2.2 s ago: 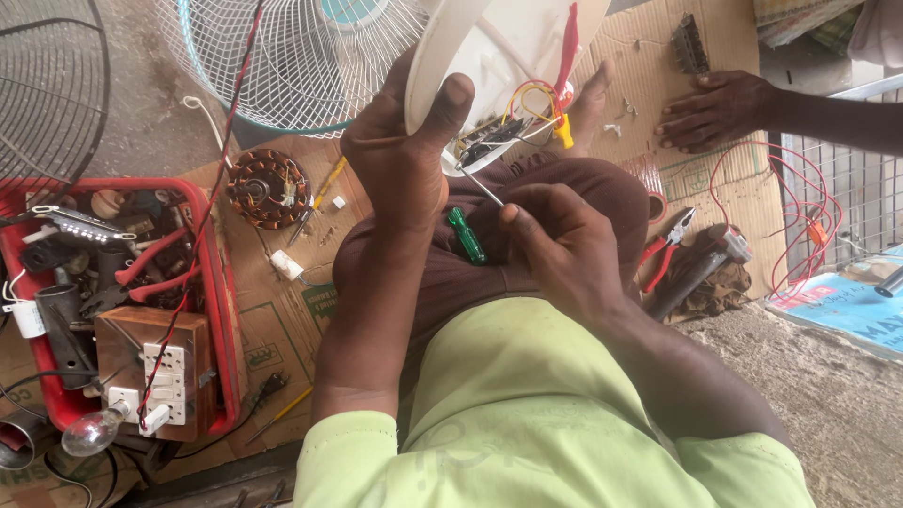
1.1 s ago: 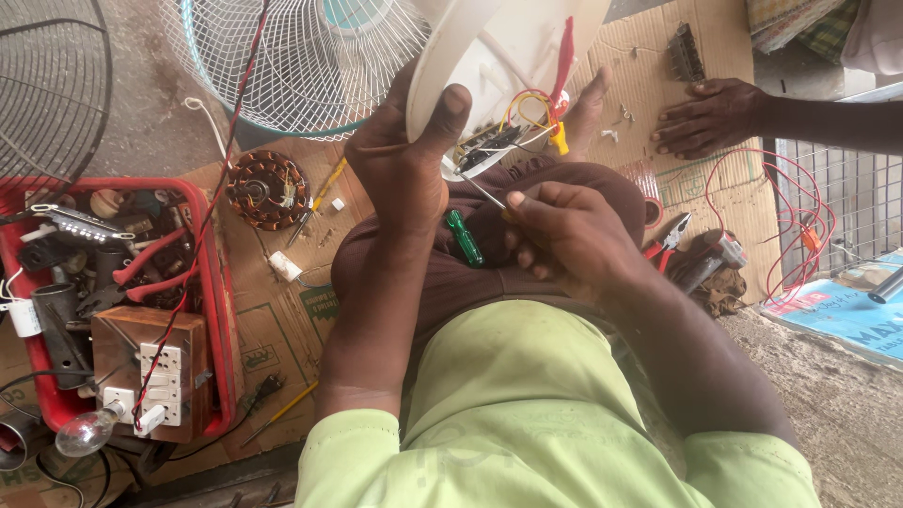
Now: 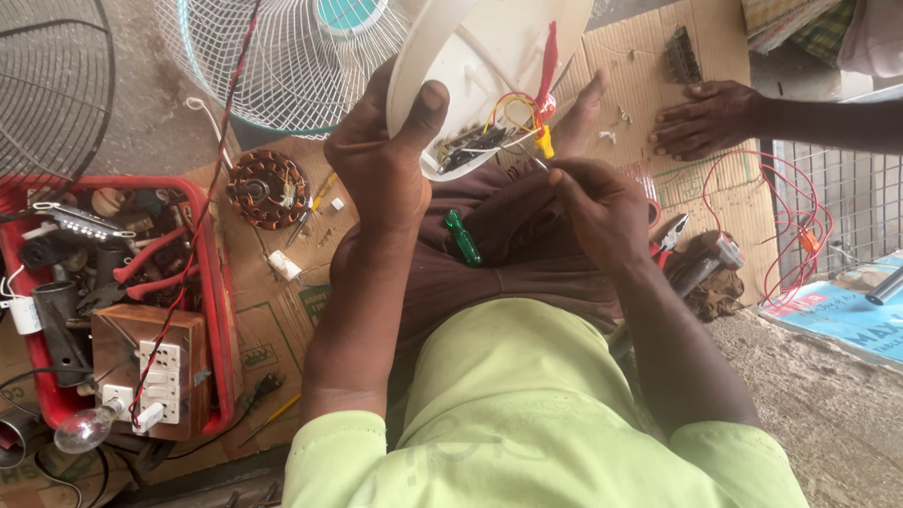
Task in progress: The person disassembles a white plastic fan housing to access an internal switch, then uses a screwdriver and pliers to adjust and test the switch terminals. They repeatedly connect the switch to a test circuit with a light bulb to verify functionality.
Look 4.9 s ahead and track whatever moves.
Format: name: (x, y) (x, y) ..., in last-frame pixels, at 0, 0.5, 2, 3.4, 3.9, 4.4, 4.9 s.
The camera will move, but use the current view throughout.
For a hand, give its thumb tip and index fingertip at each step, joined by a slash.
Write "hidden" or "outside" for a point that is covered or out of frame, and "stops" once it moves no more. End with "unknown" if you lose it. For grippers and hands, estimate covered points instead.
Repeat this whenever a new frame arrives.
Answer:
white plastic table fan: (466, 63) (482, 63) (493, 50) (489, 40) (488, 66) stops
yellow-handled screwdriver: (559, 178) (566, 175) (570, 150) (543, 186) (529, 190) (520, 185) (512, 187)
left hand: (435, 89)/(410, 50) (455, 84)/(430, 45) (468, 73)/(448, 39) (463, 74)/(440, 44) (473, 80)/(452, 51) (475, 78)/(452, 48) (470, 78)/(446, 46)
right hand: (555, 177)/(555, 168) (559, 175)/(561, 165) (558, 156)/(565, 142) (539, 189)/(536, 181) (529, 198)/(534, 187) (519, 192)/(522, 182) (509, 187)/(507, 210)

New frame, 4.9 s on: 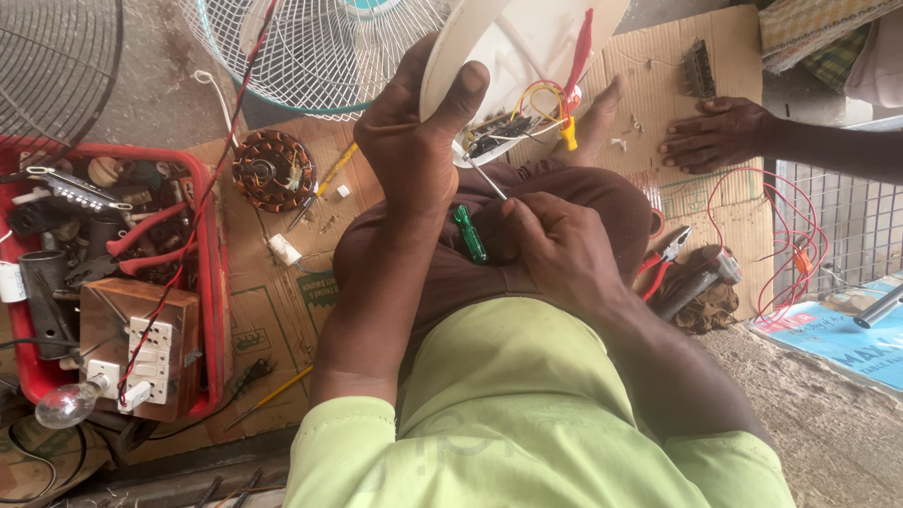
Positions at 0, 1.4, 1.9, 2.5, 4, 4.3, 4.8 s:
white plastic table fan: (497, 54) (475, 49) (477, 70) (468, 61) (467, 72) (470, 72) (455, 66)
yellow-handled screwdriver: (515, 207) (568, 248) stops
left hand: (474, 72)/(448, 31) (439, 92)/(417, 48) (420, 171)/(385, 96) (379, 185)/(384, 110) (379, 196)/(389, 107) (372, 194)/(393, 111) (368, 185)/(373, 105)
right hand: (509, 205)/(504, 229) (623, 180)/(615, 187) (609, 31)/(593, 54) (609, 10)/(597, 46) (601, 29)/(575, 10) (602, 21)/(580, 31) (584, 22)/(562, 10)

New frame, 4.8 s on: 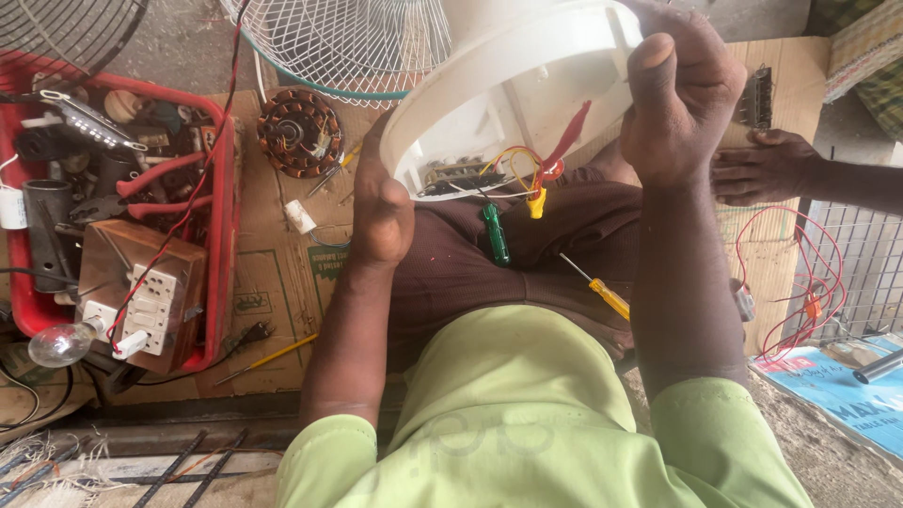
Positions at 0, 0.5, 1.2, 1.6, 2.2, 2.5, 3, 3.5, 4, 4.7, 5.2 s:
white plastic table fan: (505, 73) (505, 75) (503, 73) (510, 75) (506, 80) (506, 77) (507, 75) (519, 75) (552, 50) (554, 87) (545, 65)
white plug on red-black cord: (131, 344) (131, 344) (131, 344) (131, 344) (131, 344) (131, 344) (131, 344) (131, 344) (138, 343) (139, 353) (259, 300)
left hand: (393, 189)/(407, 98) (404, 189)/(387, 97) (401, 186)/(388, 104) (319, 214)/(305, 160) (364, 160)/(431, 84) (374, 165)/(417, 81) (387, 167)/(396, 110) (300, 204)/(284, 192) (168, 310)/(99, 309) (159, 332)/(140, 321) (443, 225)/(443, 145)
right hand: (655, 51)/(629, 31) (658, 53)/(633, 30) (660, 48)/(633, 23) (670, 44)/(641, 21) (670, 49)/(634, 47) (668, 44)/(634, 44) (667, 38)/(637, 10) (679, 22)/(647, 40) (677, 29)/outside (739, 23)/(707, 71) (727, 10)/(686, 43)

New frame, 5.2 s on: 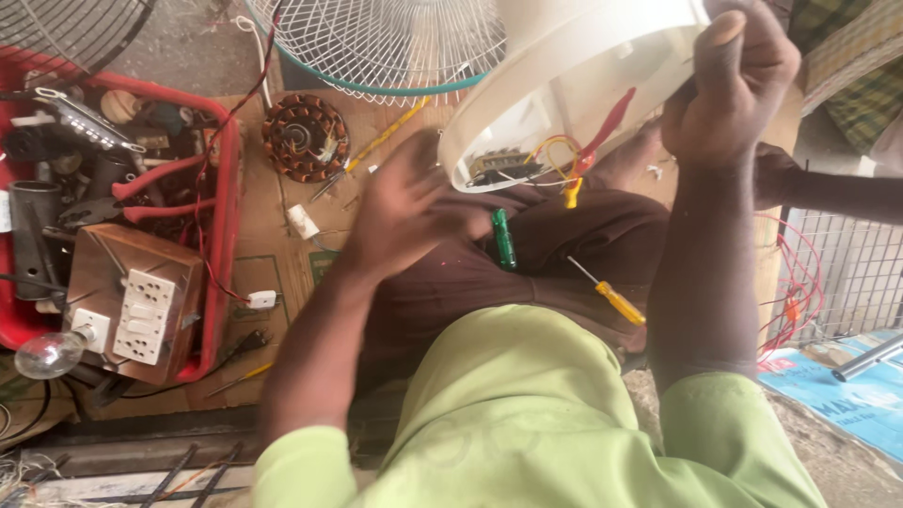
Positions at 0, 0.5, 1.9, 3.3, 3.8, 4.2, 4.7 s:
white plastic table fan: (557, 68) (563, 63) (520, 42) hidden hidden hidden (525, 8)
left hand: (462, 220)/(455, 144) (508, 135)/(512, 129) (472, 186)/(448, 168) unknown
right hand: (735, 18)/(691, 50) (624, 228)/(643, 231) (711, 138)/(660, 137) (729, 109)/(666, 137) (756, 108)/(690, 138) (764, 94)/(691, 129) (595, 321)/(608, 293)

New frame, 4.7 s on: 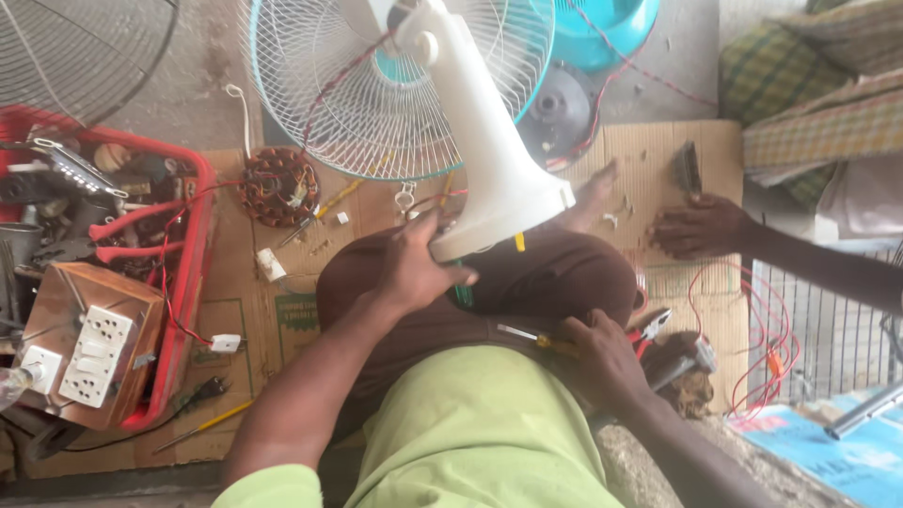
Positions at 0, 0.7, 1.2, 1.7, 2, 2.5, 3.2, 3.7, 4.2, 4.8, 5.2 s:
white plastic table fan: (473, 127) (495, 93) (499, 95) (501, 86) (502, 86) (500, 85) (499, 81) (504, 80) stops
yellow-handled screwdriver: (546, 341) (511, 280) (506, 271) (505, 267) (504, 271) (503, 270) (514, 262) (522, 256) stops
left hand: (470, 275)/(452, 200) (483, 198)/(485, 169) (487, 195)/(488, 156) (489, 193)/(490, 149) (490, 192)/(489, 146) (489, 193)/(489, 147) (490, 189)/(488, 147) (496, 187)/(491, 143) (499, 185)/(496, 141) stops
right hand: (549, 360)/(560, 336) (510, 286)/(504, 265) (500, 274)/(493, 258) (509, 263)/(490, 268) (509, 267)/(488, 267) (510, 265)/(488, 268) (495, 261)/(500, 256) (507, 259)/(514, 251) (518, 253)/(518, 241) (514, 256)/(520, 240) (498, 265)/(500, 250)

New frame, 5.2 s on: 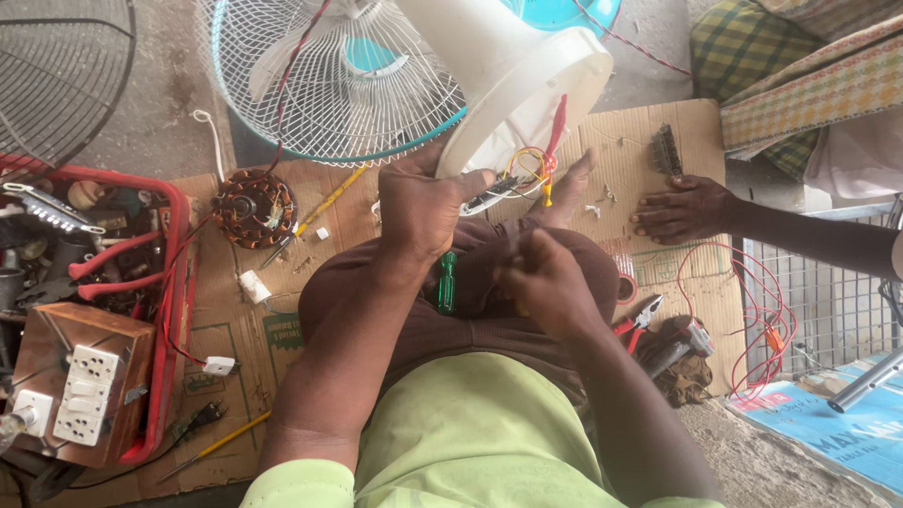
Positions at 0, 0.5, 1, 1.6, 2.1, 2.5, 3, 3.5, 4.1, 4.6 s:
white plastic table fan: (487, 63) (410, 39) (405, 23) (415, 59) (424, 96) (426, 57) (429, 63) (419, 18) outside outside
yellow-handled screwdriver: (516, 254) (454, 224) (444, 212) (544, 250) (612, 276) (522, 240) (529, 218) (532, 221) (537, 202) (538, 201)
left hand: (490, 175)/(480, 128) (445, 187)/(439, 152) (426, 182)/(417, 150) (435, 192)/(424, 159) (417, 185)/(408, 144) (420, 143)/(410, 99) (435, 145)/(423, 98) (437, 142)/(429, 100) (449, 137)/(443, 100) (450, 141)/(439, 101)
right hand: (495, 260)/(496, 245) (433, 216)/(425, 222) (426, 207)/(414, 227) (557, 231)/(556, 223) (603, 252)/(609, 250) (521, 243)/(520, 225) (526, 220)/(529, 205) (519, 220)/(522, 203) (523, 199)/(532, 185) (525, 200)/(532, 189)

